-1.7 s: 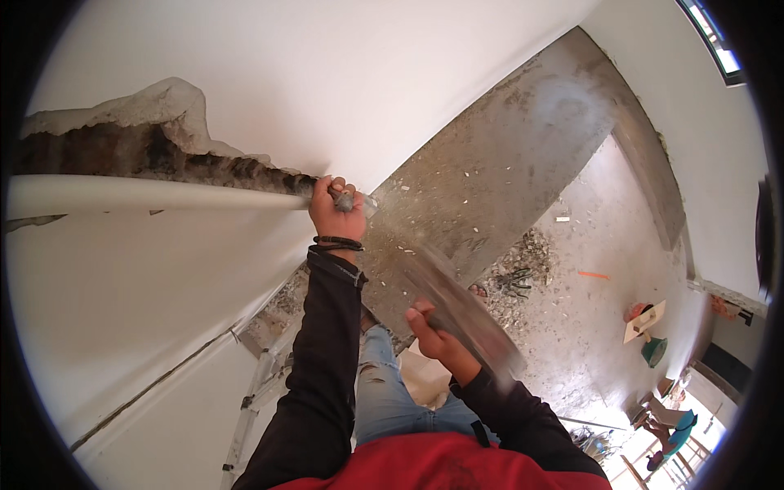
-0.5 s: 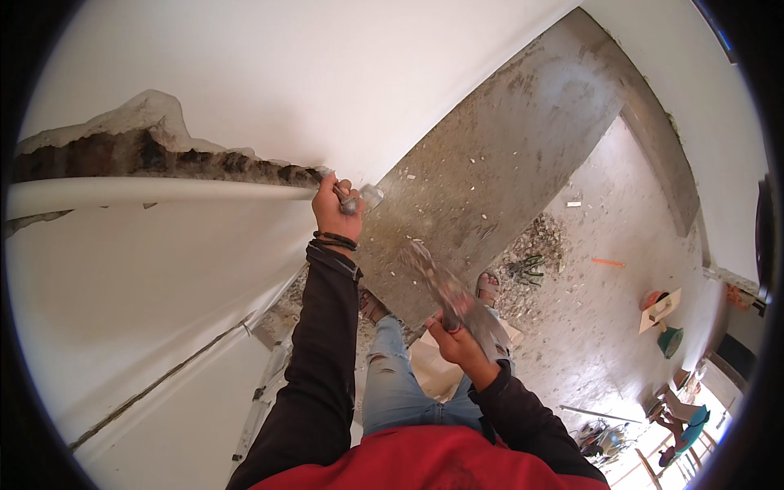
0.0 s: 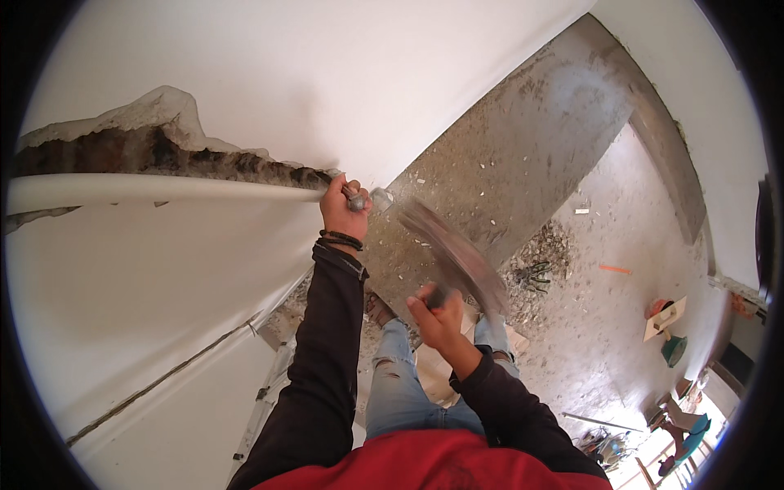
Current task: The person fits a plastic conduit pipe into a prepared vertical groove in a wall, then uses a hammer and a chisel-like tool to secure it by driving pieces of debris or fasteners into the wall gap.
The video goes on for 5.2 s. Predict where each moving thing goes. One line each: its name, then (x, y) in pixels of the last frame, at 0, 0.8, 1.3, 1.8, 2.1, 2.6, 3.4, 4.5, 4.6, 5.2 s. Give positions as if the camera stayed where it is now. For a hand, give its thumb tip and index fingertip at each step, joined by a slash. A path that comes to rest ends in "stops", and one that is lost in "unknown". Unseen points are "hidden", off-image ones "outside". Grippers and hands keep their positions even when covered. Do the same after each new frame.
claw hammer with orange and black handle: (441, 288) (465, 355) (451, 338) (440, 322) (428, 344) (415, 300) (414, 258) (416, 258) (453, 266) (427, 245)
steel chisel: (349, 195) (352, 206) (349, 204) (348, 209) (341, 215) (346, 204) (337, 213) (355, 196) (360, 192) (362, 179)
left hand: (344, 174)/(345, 187) (351, 186)/(349, 199) (349, 183)/(348, 194) (345, 189)/(351, 199) (346, 195)/(347, 206) (349, 191)/(348, 204) (343, 200)/(344, 210) (352, 176)/(358, 183) (351, 177)/(358, 184) (356, 163)/(364, 169)
right hand: (409, 300)/(416, 300) (424, 320)/(430, 322) (410, 308)/(415, 306) (430, 317)/(436, 312) (418, 313)/(422, 307) (412, 294)/(422, 292) (421, 286)/(427, 283) (412, 295)/(420, 296) (427, 297)/(436, 298) (420, 283)/(427, 282)

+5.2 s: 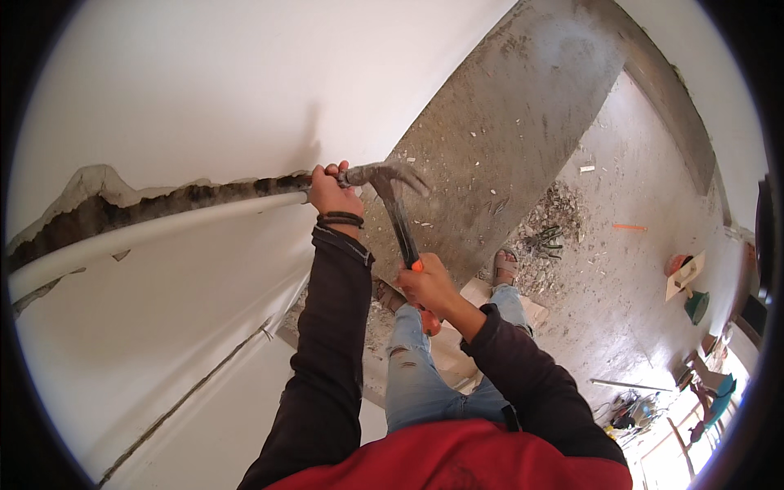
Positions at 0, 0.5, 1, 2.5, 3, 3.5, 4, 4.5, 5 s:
claw hammer with orange and black handle: (404, 239) (531, 269) (479, 268) (405, 353) (440, 306) (415, 327) (427, 373) (424, 379) (416, 381)
steel chisel: (328, 180) (328, 180) (327, 197) (307, 215) (346, 240) (380, 325) hidden hidden hidden
long white plastic conduit pipe: (129, 235) (129, 235) (129, 235) (129, 235) (129, 235) (129, 235) (129, 235) (174, 188) (197, 155)
left hand: (320, 165)/(329, 169) (317, 167)/(326, 173) (314, 180)/(323, 190) (307, 195)/(309, 208) (359, 242)/(362, 246) (394, 321)/(394, 313) (404, 340)/(409, 354) (407, 353)/(409, 365) (402, 357)/(404, 367)
right hand: (403, 280)/(410, 278) (452, 279)/(463, 286) (432, 304)/(444, 306) (390, 338)/(395, 329) (438, 331)/(446, 329) (424, 354)/(435, 349) (323, 202)/(337, 180) (326, 202)/(316, 177) (318, 206)/(318, 186)

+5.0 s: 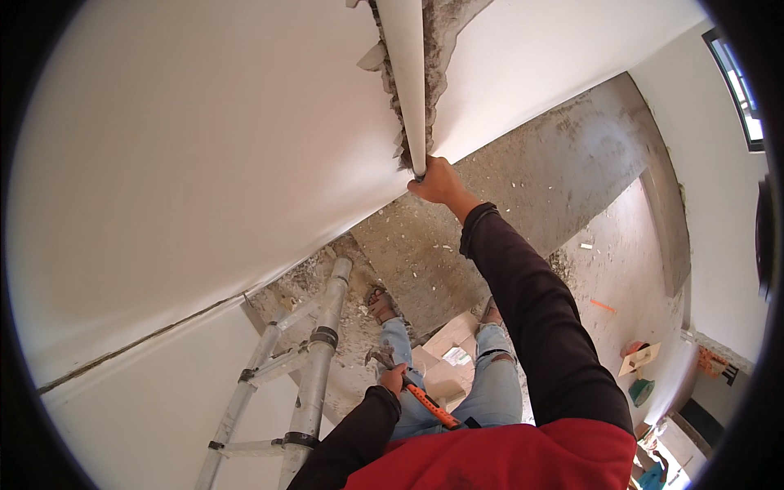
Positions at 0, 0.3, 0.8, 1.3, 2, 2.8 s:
claw hammer with orange and black handle: (413, 388) (412, 390) (410, 389) (405, 387) (414, 357) (486, 272)
long white plastic conduit pipe: (407, 61) (401, 65) (376, 51) (339, 25) (293, 35) hidden
left hand: (404, 362)/(404, 373) (404, 362)/(403, 372) (403, 363)/(402, 372) (399, 362)/(397, 371) (406, 322)/(409, 340) (423, 285)/(418, 285)
right hand: (415, 182)/(418, 165) (414, 182)/(419, 163) (419, 165)/(418, 167) (418, 153)/(416, 164) (419, 304)/(416, 318) (484, 276)/(491, 279)

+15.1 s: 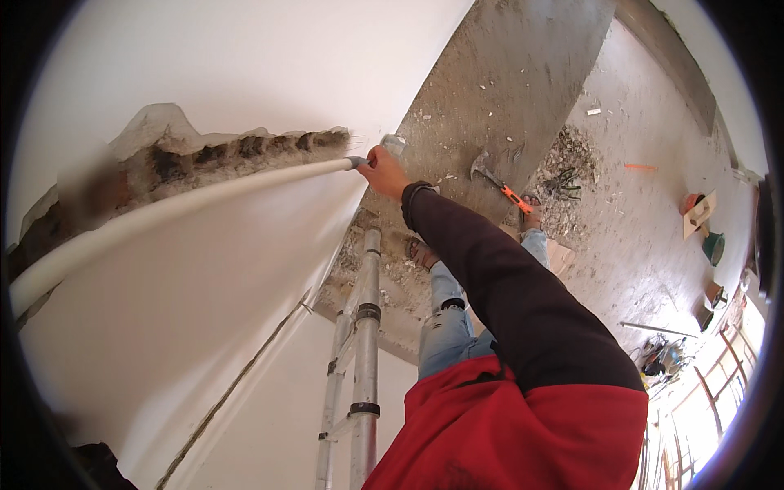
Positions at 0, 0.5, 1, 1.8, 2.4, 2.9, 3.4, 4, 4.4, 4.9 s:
claw hammer with orange and black handle: (503, 187) (503, 187) (503, 187) (503, 187) (503, 187) (503, 187) (503, 185) (508, 246) (504, 267) (436, 252)
steel chisel: hidden hidden hidden (442, 212) (442, 212) (439, 209) (448, 223) (360, 162) (353, 153) (330, 155)
long white plastic conduit pipe: (159, 216) (181, 211) (217, 234) (571, 109) (515, 124) (584, 31) stops
right hand: (359, 170)/(370, 164) (343, 178)/(350, 162) (363, 198)/(369, 189) (501, 96)/(509, 101) (515, 102)/(522, 104) (533, 134)/(547, 124) (506, 193)/(513, 188) (494, 260)/(498, 256) (475, 280)/(483, 283) (423, 264)/(432, 264)

